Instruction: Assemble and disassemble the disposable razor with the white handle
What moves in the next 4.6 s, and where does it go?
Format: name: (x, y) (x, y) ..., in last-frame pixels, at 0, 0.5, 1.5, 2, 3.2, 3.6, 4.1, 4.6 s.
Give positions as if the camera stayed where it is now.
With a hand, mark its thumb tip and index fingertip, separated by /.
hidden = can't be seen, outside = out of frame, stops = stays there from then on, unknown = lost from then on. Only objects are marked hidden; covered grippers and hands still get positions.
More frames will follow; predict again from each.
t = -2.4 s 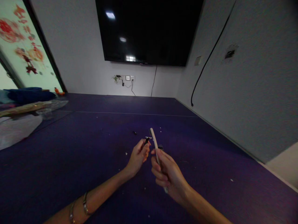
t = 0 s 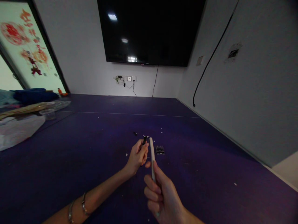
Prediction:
razor with white and black handle: (144, 142) (142, 153) (144, 160) (144, 161) (145, 157) (146, 147) (147, 147) (147, 145)
white toothbrush: (154, 170) (168, 141) (160, 145) (159, 145) (164, 140) (162, 142) stops
left hand: (149, 143)/(147, 147) (146, 147)/(147, 148) (148, 152)/(148, 153) (150, 152)/(148, 155) (150, 147)/(151, 151) (152, 147)/(154, 146) (152, 147)/(155, 145) (152, 145)/(154, 145)
right hand: (153, 161)/(151, 181) (165, 139)/(160, 137) (155, 142)/(158, 148) (155, 142)/(157, 149) (160, 137)/(161, 144) (158, 140)/(161, 148) (158, 142)/(159, 146) (161, 141)/(162, 146)

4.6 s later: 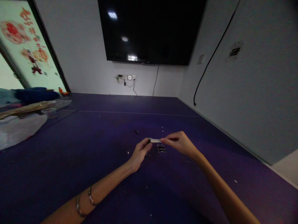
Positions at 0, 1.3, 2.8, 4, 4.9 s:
razor with white and black handle: (149, 143) (143, 146) (144, 149) (149, 151) (151, 152)
white toothbrush: (165, 141) (159, 158) (155, 165) stops
razor cartridge with green strip: hidden hidden (160, 148) (155, 141) (151, 143)
left hand: (153, 143)/(155, 143) (147, 139)/(150, 142) (149, 143)/(149, 145) (152, 150)/(154, 148) (156, 155)/(153, 155)
right hand: (162, 139)/(163, 144) (158, 149)/(160, 156) (164, 148)/(162, 148) (159, 142)/(154, 141) (157, 144)/(150, 143)

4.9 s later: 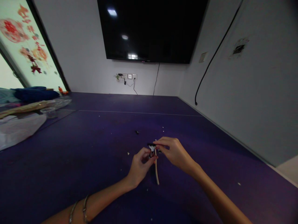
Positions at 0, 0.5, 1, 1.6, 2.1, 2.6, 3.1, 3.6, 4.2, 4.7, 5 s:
razor with white and black handle: (152, 154) (152, 154) (153, 156) (153, 155) (148, 153) (144, 149) (149, 148) (149, 156) stops
razor cartridge with green strip: (151, 144) (152, 145) (153, 146) (154, 146) (151, 140) (144, 131) (148, 135) (150, 146) stops
left hand: (157, 156)/(154, 156) (157, 157)/(153, 156) (158, 158)/(155, 157) (159, 158)/(156, 156) (154, 149)/(153, 148) (145, 137)/(150, 138) (134, 131)/(140, 134) (129, 130)/(135, 131) (131, 132)/(136, 134) (132, 137)/(134, 134) (137, 135)/(136, 130)
right hand: (158, 145)/(151, 144) (158, 146)/(151, 146) (160, 146)/(152, 147) (161, 147)/(154, 148) (160, 142)/(155, 136) (145, 155)/(147, 162) (149, 149)/(152, 158) (149, 154)/(151, 158) (149, 156)/(151, 156) (155, 151)/(159, 156) (164, 150)/(169, 156)

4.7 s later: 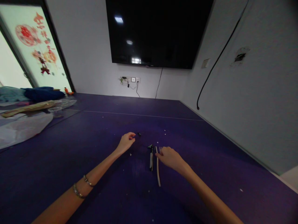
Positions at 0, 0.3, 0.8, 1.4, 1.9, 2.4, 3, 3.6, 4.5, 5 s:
black razor cartridge: (139, 134) (138, 134) (138, 133) (156, 142) (160, 150) (159, 149) (159, 147) (166, 144) (164, 150) (164, 150)
left hand: (134, 139)/(136, 136) (139, 136)/(138, 132) (139, 135)/(139, 132) (155, 147)/(157, 139) (157, 158)/(162, 146) (159, 156)/(159, 145) (156, 147)/(158, 152) (158, 151)/(158, 145) (163, 156)/(164, 144) (163, 156)/(164, 144)
right hand: (157, 153)/(161, 158) (166, 153)/(170, 159) (168, 154)/(171, 160) (171, 145)/(168, 144) (163, 150)/(159, 149) (164, 146)/(161, 142) (163, 149)/(159, 146) (170, 146)/(168, 145) (167, 151)/(165, 151) (168, 151)/(165, 150)

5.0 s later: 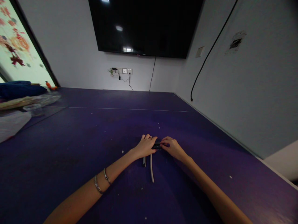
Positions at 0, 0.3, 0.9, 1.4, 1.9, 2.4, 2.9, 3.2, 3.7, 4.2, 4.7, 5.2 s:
razor with white and black handle: (144, 161) (144, 161) (144, 161) (144, 161) (144, 161) (145, 155) (144, 152) (146, 147) (164, 146) (200, 149) (197, 146) (199, 150)
white toothbrush: (151, 163) (151, 163) (151, 163) (151, 163) (151, 163) (151, 163) (151, 163) (151, 163) (151, 163) (151, 160) (150, 159) (168, 162)
razor cartridge with green strip: (144, 142) (144, 142) (144, 142) (144, 142) (144, 142) (143, 142) (144, 140) (146, 132) (163, 130) (192, 138) stops
left hand: (157, 150)/(158, 138) (156, 150)/(158, 138) (148, 140)/(148, 139) (144, 148)/(145, 145) (143, 147)/(144, 145) (148, 157)/(141, 160) (145, 155)/(142, 158) (147, 151)/(144, 153) (154, 153)/(148, 157) (153, 158)/(148, 160) (150, 156)/(147, 159) (166, 158)/(161, 156)
right hand: (161, 145)/(159, 144) (162, 144)/(159, 144) (165, 142)/(161, 142) (160, 148)/(156, 144) (160, 148)/(156, 144) (164, 142)/(160, 141) (159, 143)/(156, 140) (150, 145)/(149, 143) (162, 142)/(162, 140) (198, 148)/(197, 148) (199, 148)/(196, 148) (163, 148)/(162, 144)

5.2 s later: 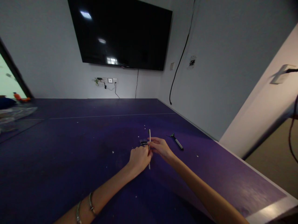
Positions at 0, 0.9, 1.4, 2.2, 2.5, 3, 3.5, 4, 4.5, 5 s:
white toothbrush: (150, 149) (186, 143) (184, 143) stops
clear razor cartridge case: (143, 142) (144, 144) (144, 143) (159, 146) (179, 136) (188, 140) stops
left hand: (150, 151)/(147, 151) (144, 148)/(143, 138) (143, 146)/(144, 138) (157, 152)/(157, 138) (145, 145)/(145, 136) (140, 146)/(141, 139) (140, 147)/(142, 142) (123, 143)/(124, 139) (108, 143)/(108, 139) (108, 143)/(108, 139)
right hand: (147, 142)/(147, 140) (182, 140)/(181, 141) (180, 138)/(180, 140) (161, 153)/(156, 143) (183, 140)/(177, 133) (192, 144)/(185, 137) (192, 144)/(184, 137) (171, 134)/(167, 130) (153, 139)/(153, 135) (153, 140)/(153, 136)

